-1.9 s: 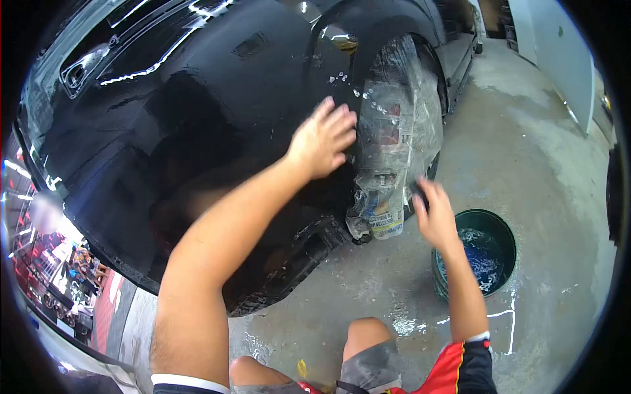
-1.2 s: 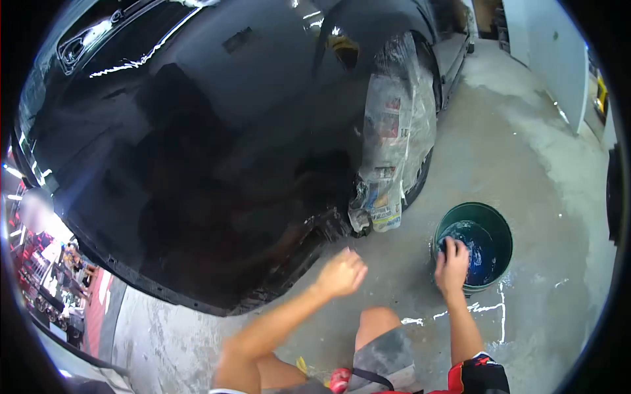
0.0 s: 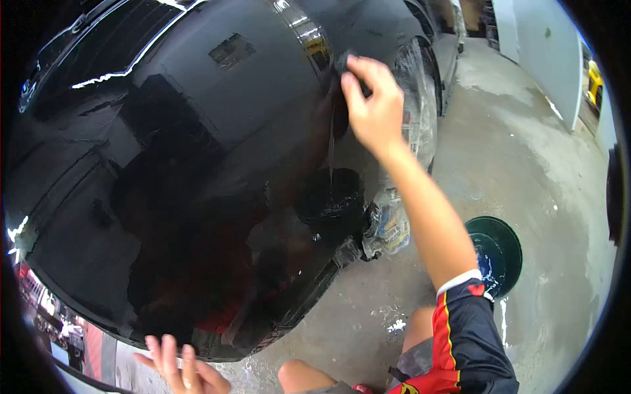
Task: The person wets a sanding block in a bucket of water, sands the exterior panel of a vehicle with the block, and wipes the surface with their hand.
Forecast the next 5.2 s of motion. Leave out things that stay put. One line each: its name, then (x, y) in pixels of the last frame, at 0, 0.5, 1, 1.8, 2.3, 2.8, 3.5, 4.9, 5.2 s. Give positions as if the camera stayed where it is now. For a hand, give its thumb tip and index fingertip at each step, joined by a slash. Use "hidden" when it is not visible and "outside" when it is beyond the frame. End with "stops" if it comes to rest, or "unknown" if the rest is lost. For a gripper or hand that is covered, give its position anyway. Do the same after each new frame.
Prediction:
black sanding block: (349, 67) (349, 49) (352, 80) (351, 125) (336, 235) (363, 216) (385, 83) (378, 89) (382, 89)
left hand: (183, 360)/(182, 339) (182, 339)/(151, 316) (181, 338)/(149, 314) (183, 337)/(150, 310) (184, 336)/(149, 309) (183, 334)/(150, 307) (180, 341)/(147, 316) (181, 339)/(152, 314) (182, 339)/(154, 313)
right hand: (349, 75)/(351, 61) (349, 64)/(352, 49) (352, 101)/(353, 79) (353, 143)/(358, 119) (338, 243)/(346, 225) (356, 224)/(369, 208) (385, 93)/(390, 78) stops

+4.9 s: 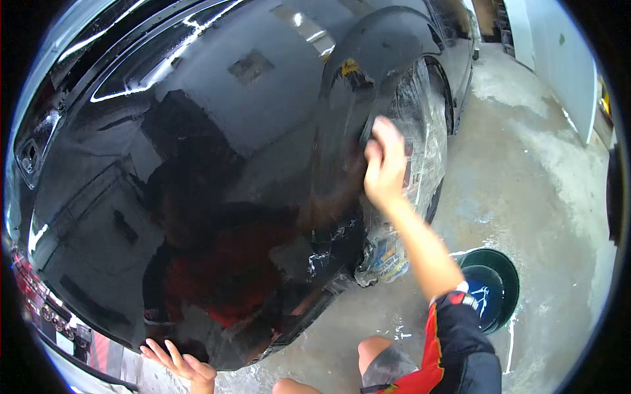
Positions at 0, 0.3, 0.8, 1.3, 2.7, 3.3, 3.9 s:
black sanding block: (370, 133) (375, 131) (343, 218) (333, 187) (443, 271) (435, 283) (171, 206)
right hand: (374, 143)/(376, 124) (377, 141)/(382, 123) (344, 232)/(346, 213) (332, 205)/(338, 178) (440, 278)/(446, 263) (438, 288)/(432, 281) (185, 217)/(174, 183)

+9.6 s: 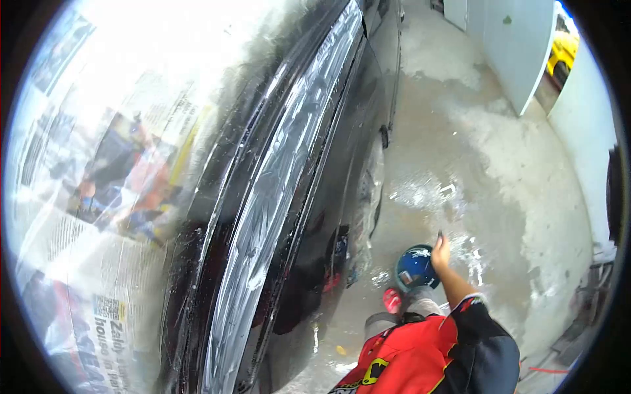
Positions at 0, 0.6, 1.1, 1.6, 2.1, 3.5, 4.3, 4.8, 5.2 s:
black sanding block: hidden (473, 225) (428, 214) (425, 222) (378, 126) hidden (403, 187) (401, 197) (400, 194)

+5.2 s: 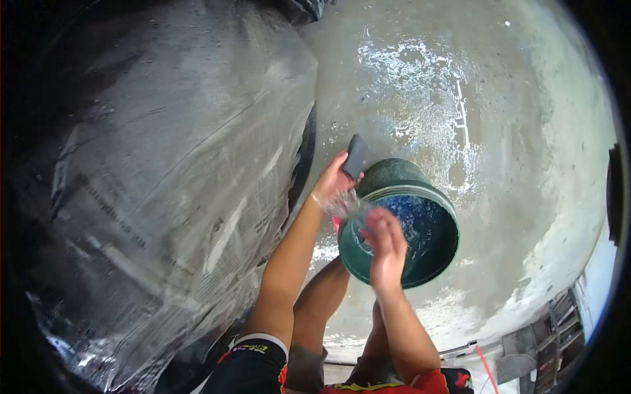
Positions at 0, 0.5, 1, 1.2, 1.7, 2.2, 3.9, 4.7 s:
black sanding block: (355, 157) (330, 191) (323, 263) (326, 283) (408, 216) (339, 340) hidden hidden
left hand: (343, 148)/(354, 146) (317, 176)/(339, 180) (304, 242)/(325, 255) (310, 268)/(326, 296) (329, 301)/(335, 299) (277, 329)/(294, 317) unknown
right hand: (386, 218)/(378, 209) (377, 233)/(361, 228) (328, 237)/(311, 235) (327, 251)/(329, 228) (397, 214)/(404, 196) (348, 336)/(336, 325) unknown

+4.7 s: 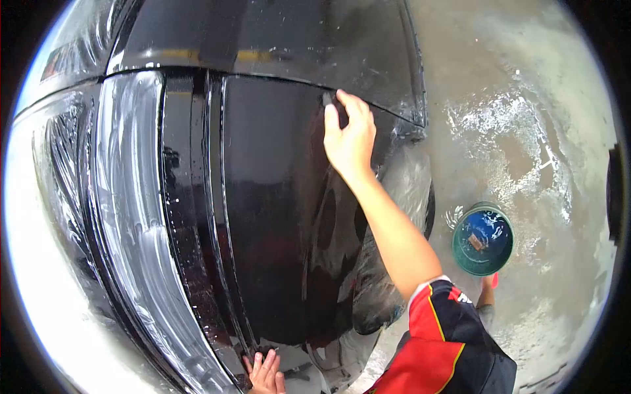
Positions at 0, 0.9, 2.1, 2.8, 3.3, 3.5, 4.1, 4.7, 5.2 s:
black sanding block: (334, 104) (346, 110) (318, 135) (264, 116) (248, 129) (245, 98) (312, 110) (348, 167) (376, 119)
right hand: (328, 114)/(337, 98) (344, 118)/(339, 98) (319, 144)/(323, 120) (267, 151)/(262, 122) (254, 130)/(241, 105) (255, 110)/(242, 84) (312, 131)/(318, 104) (343, 178)/(353, 157) (370, 127)/(376, 113)

